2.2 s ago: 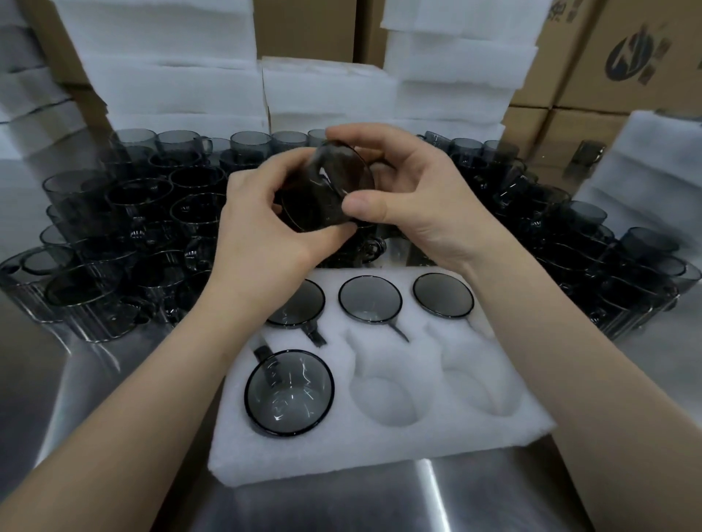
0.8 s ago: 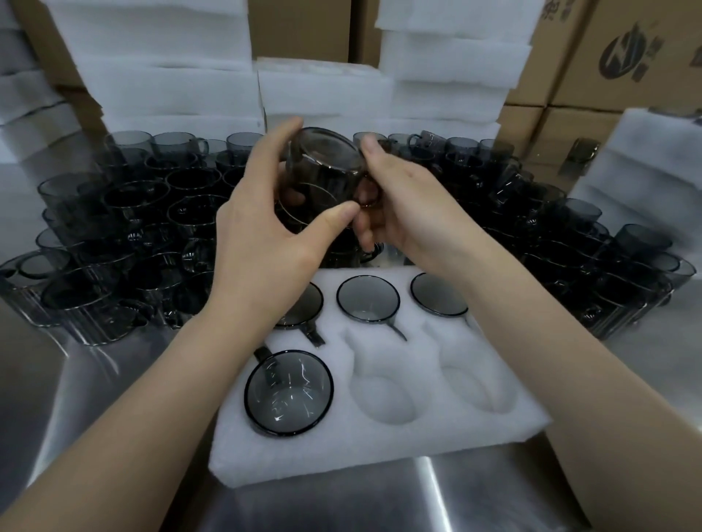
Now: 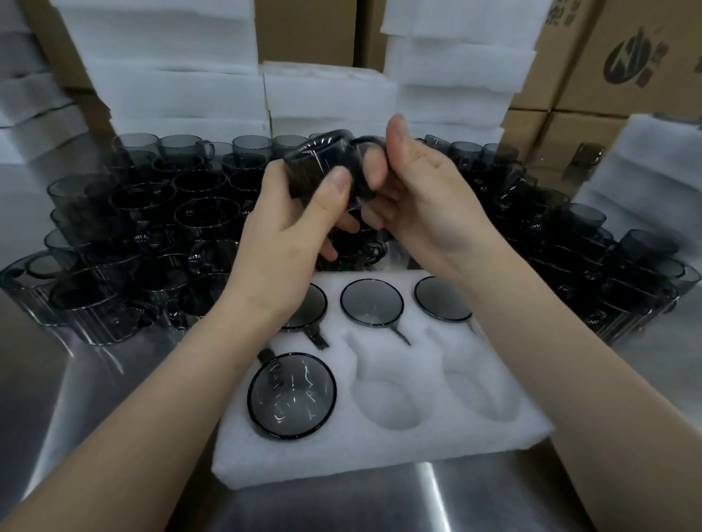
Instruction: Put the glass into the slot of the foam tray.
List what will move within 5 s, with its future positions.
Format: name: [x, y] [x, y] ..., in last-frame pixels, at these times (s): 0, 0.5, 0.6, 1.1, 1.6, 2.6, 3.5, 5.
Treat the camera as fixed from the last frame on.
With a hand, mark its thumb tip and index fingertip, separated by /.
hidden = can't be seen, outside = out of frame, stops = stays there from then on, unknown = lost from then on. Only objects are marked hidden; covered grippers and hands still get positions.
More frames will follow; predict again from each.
smoky glass mug: [327, 171] [345, 173] [342, 170] [351, 191] [343, 195] [352, 200] [347, 193] [371, 389]
left hand: [339, 172]/[334, 174] [346, 182]/[328, 138] [350, 195]/[310, 117] [372, 237]/[343, 144] [380, 225]/[347, 151] [376, 231]/[343, 136] [359, 198]/[329, 122] [324, 185]/[334, 202]
right hand: [382, 116]/[371, 190] [365, 135]/[310, 156] [361, 143]/[326, 137] [374, 143]/[341, 145] [353, 159]/[328, 162] [351, 176]/[350, 153] [367, 150]/[336, 145] [301, 399]/[302, 282]

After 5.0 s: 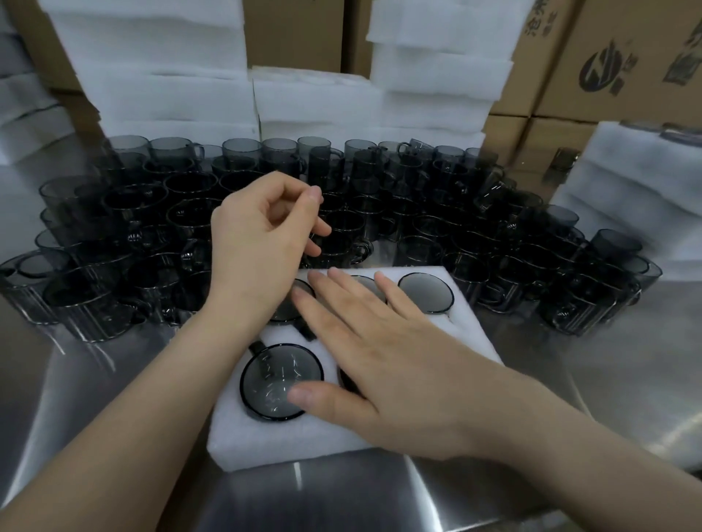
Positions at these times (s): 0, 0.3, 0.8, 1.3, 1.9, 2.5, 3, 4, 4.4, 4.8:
smoky glass mug: [356, 378] [354, 380] [375, 373] stops
smoky glass mug: [341, 234] [341, 234] [341, 234] [338, 244] [323, 193] [321, 207] [305, 191] [314, 178] [311, 190] [327, 200]
left hand: [311, 187]/[320, 203] [303, 186]/[315, 200] [265, 174]/[280, 191] [270, 176]/[283, 195] [349, 230]/[320, 160] [348, 231]/[326, 163] [336, 215]/[313, 162] [346, 211]/[304, 155] [329, 218]/[313, 154] [363, 234]/[342, 164]
right hand: [289, 385]/[290, 279] [281, 399]/[287, 283] [319, 266]/[314, 215] [332, 269]/[324, 227] [307, 166]/[326, 161] [308, 180]/[340, 185] [324, 207]/[314, 170] [344, 172]/[321, 145] [304, 226]/[310, 156] [320, 156]/[346, 171]

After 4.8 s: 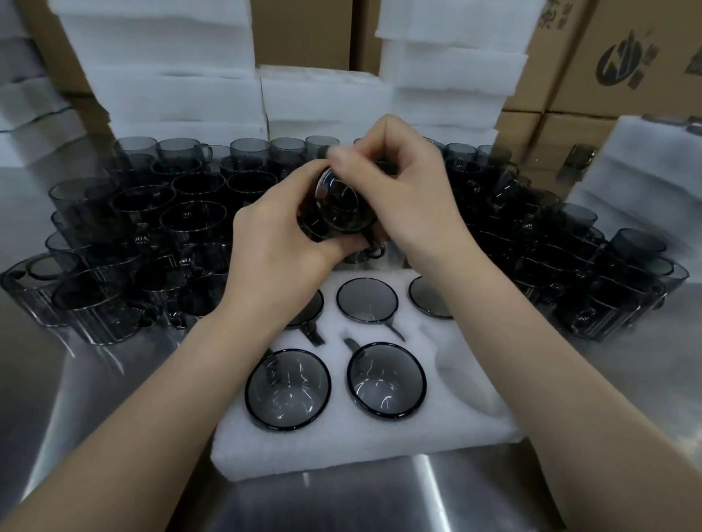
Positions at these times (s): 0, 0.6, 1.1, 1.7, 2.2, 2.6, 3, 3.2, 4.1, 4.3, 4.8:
smoky glass mug: [338, 202] [333, 203] [295, 175] [295, 182] [317, 186] [298, 176] [294, 173] [294, 172] [340, 179] [346, 189] [351, 191]
left hand: [374, 235]/[351, 162] [377, 231]/[345, 169] [346, 189]/[280, 124] [304, 151]/[286, 150] [325, 163]/[301, 162] [354, 186]/[279, 145] [325, 170]/[282, 135] [325, 177]/[283, 140] [349, 207]/[321, 131] [369, 218]/[338, 142] [365, 229]/[335, 138]
right hand: [329, 154]/[356, 169] [330, 168]/[343, 167] [327, 180]/[339, 201] [344, 175]/[333, 193] [364, 131]/[356, 194] [336, 163]/[339, 164] [345, 167]/[336, 149] [341, 175]/[337, 161] [348, 157]/[338, 124] [366, 143]/[340, 135] [356, 145]/[323, 165]

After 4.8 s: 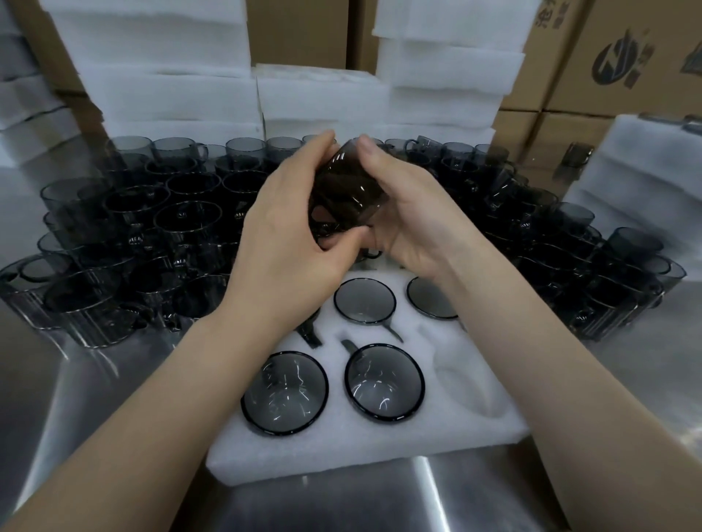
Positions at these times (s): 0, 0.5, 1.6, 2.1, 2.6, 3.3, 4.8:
smoky glass mug: [348, 191] [356, 192] [354, 199] [343, 201] [341, 200] [330, 196] [448, 378]
left hand: [362, 229]/[331, 138] [363, 234]/[340, 149] [369, 243]/[350, 131] [354, 230]/[329, 158] [348, 232]/[339, 157] [340, 230]/[301, 143] [344, 225]/[352, 215]
right hand: [352, 145]/[319, 164] [363, 143]/[329, 153] [352, 156]/[334, 141] [342, 156]/[322, 125] [339, 156]/[304, 163] [349, 162]/[305, 165] [430, 386]/[405, 289]

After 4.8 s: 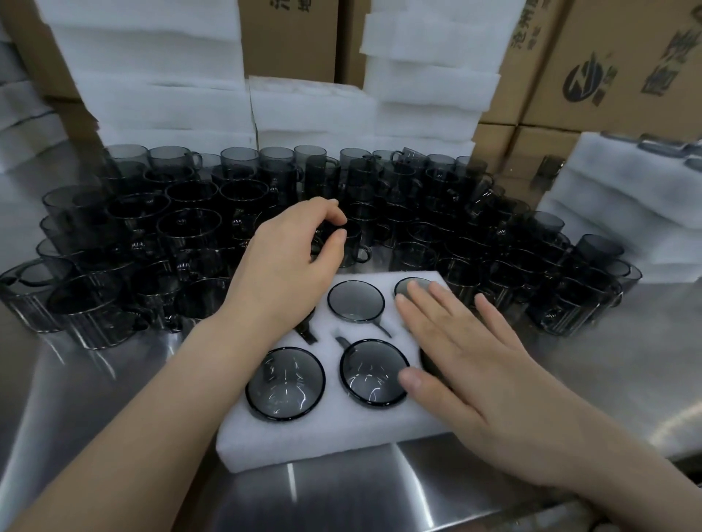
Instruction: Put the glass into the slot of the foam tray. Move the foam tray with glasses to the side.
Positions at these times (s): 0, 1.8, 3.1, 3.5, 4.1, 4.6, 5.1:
white foam tray: [360, 371] hidden [646, 108] stops
white foam tray: [313, 105] [313, 105] [313, 105] [313, 105] [309, 70] [322, 185] hidden

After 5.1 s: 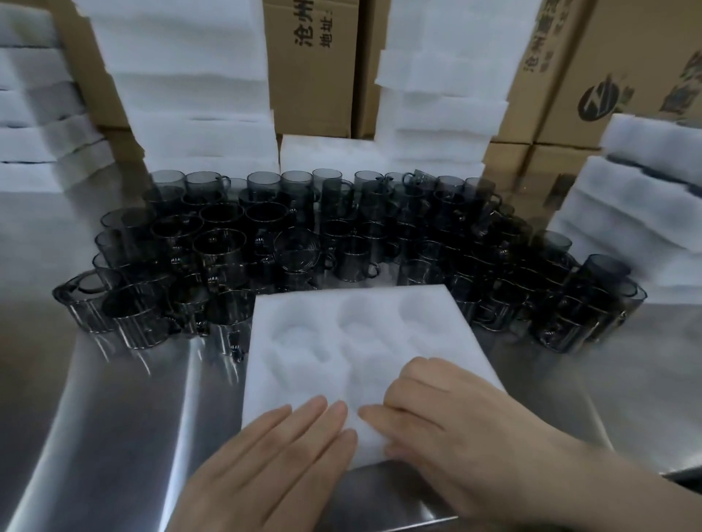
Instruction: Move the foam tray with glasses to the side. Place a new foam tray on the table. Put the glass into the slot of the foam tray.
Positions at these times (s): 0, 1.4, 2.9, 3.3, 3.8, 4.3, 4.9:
smoky glass mug: [297, 252] [336, 225] [333, 237] [347, 256] [327, 227] [348, 262] [334, 249]

